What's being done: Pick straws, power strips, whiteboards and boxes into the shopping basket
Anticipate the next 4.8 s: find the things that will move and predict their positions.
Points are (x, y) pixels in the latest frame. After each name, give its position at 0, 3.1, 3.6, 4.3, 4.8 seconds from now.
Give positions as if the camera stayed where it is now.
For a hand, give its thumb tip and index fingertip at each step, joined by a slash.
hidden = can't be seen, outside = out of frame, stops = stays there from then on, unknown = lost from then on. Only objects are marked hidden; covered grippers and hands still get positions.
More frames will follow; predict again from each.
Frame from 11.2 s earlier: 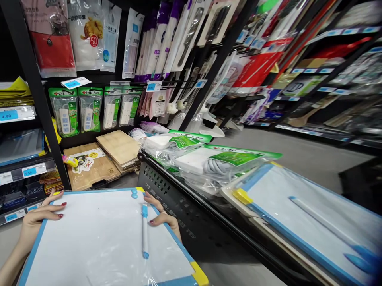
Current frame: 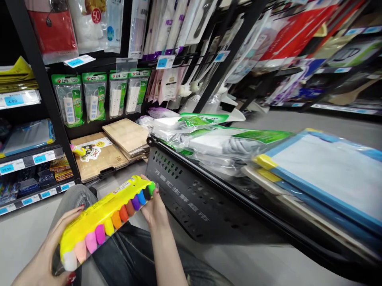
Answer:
yellow pack of colored clay: (107, 221) (217, 125) stops
yellow pack of colored clay: (78, 150) (78, 150) (78, 150) (83, 133) (37, 175)
left hand: (71, 263)/(78, 214) (49, 141)/(48, 137) (94, 161)/(95, 158) (89, 135)/(86, 131) outside
right hand: (155, 187)/(144, 176) (146, 184)/(143, 183) (145, 182)/(142, 183) (153, 183)/(150, 183) (150, 183)/(146, 182)

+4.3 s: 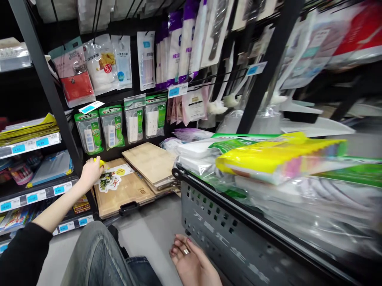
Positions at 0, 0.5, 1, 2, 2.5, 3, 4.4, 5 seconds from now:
yellow pack of colored clay: (99, 163) (53, 207) (38, 169) (70, 154) (77, 152) stops
yellow Chinese chess box: (81, 202) (81, 202) (81, 202) (81, 202) (81, 202) (76, 197) (162, 267) (143, 240)
left hand: (104, 166)/(102, 161) (9, 199)/(11, 191) (20, 182)/(14, 184) (68, 169)/(60, 162) unknown
right hand: (184, 239)/(181, 236) (179, 236)/(174, 234) (166, 237)/(164, 236) (169, 239)/(167, 238) (164, 240)/(163, 239) (162, 239)/(161, 239) (179, 264)/(174, 241) (170, 242)/(160, 251)

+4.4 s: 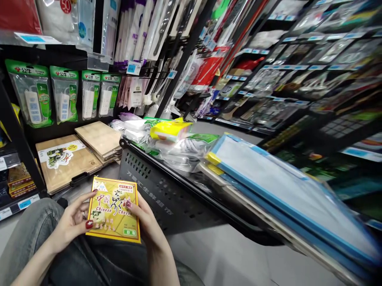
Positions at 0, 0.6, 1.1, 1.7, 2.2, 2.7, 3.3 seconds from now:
yellow Chinese chess box: (114, 209) (95, 196) (97, 200) (88, 202) (84, 200) (81, 198) hidden
left hand: (89, 220)/(94, 193) (87, 205)/(88, 198) (90, 199)/(93, 196) (63, 190)/(87, 190) (77, 197)/(85, 190) (73, 195)/(72, 178) unknown
right hand: (126, 202)/(121, 188) (117, 191)/(108, 201) (106, 199)/(103, 199) (103, 204)/(98, 199) (118, 191)/(113, 187) (119, 190)/(114, 189) unknown

